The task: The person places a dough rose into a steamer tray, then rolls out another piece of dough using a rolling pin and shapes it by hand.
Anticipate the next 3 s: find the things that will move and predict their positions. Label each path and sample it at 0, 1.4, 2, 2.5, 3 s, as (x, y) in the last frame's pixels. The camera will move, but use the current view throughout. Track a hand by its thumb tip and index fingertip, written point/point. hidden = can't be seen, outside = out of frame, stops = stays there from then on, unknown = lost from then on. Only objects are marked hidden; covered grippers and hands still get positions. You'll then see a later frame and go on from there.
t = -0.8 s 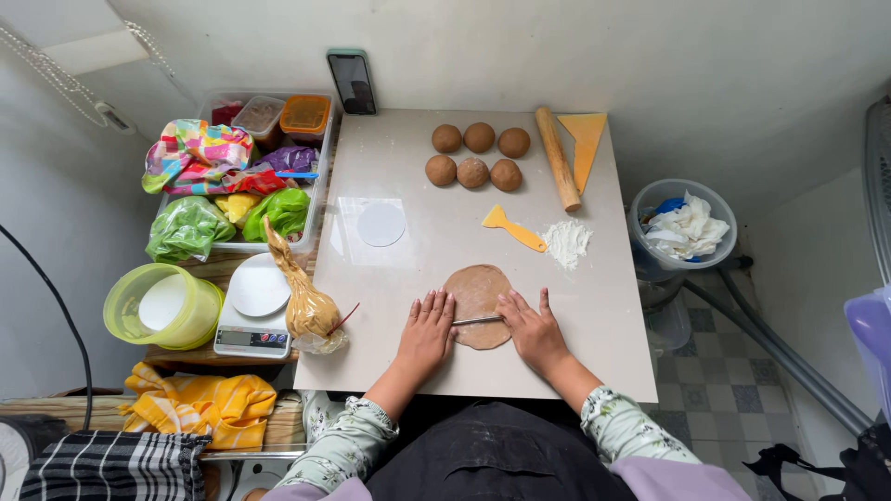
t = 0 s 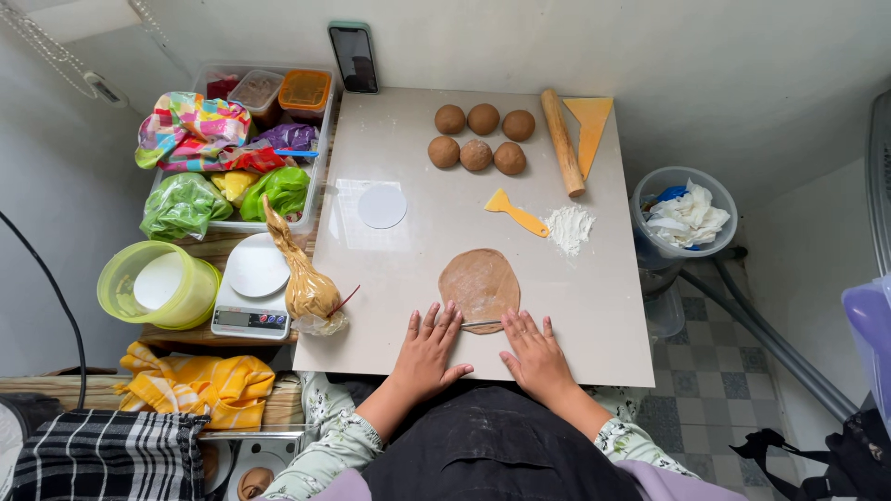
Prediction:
thin metal rolling pin: (482, 324) (479, 350) (469, 303) (456, 300) (451, 299)
left hand: (474, 372)/(460, 315) (440, 344)/(442, 336) (444, 283)/(462, 255) (442, 301)/(461, 261) (432, 303)/(453, 265)
right hand: (500, 354)/(502, 319) (510, 353)/(518, 351) (479, 329)/(482, 306) (440, 368)/(457, 312) (435, 368)/(451, 309)

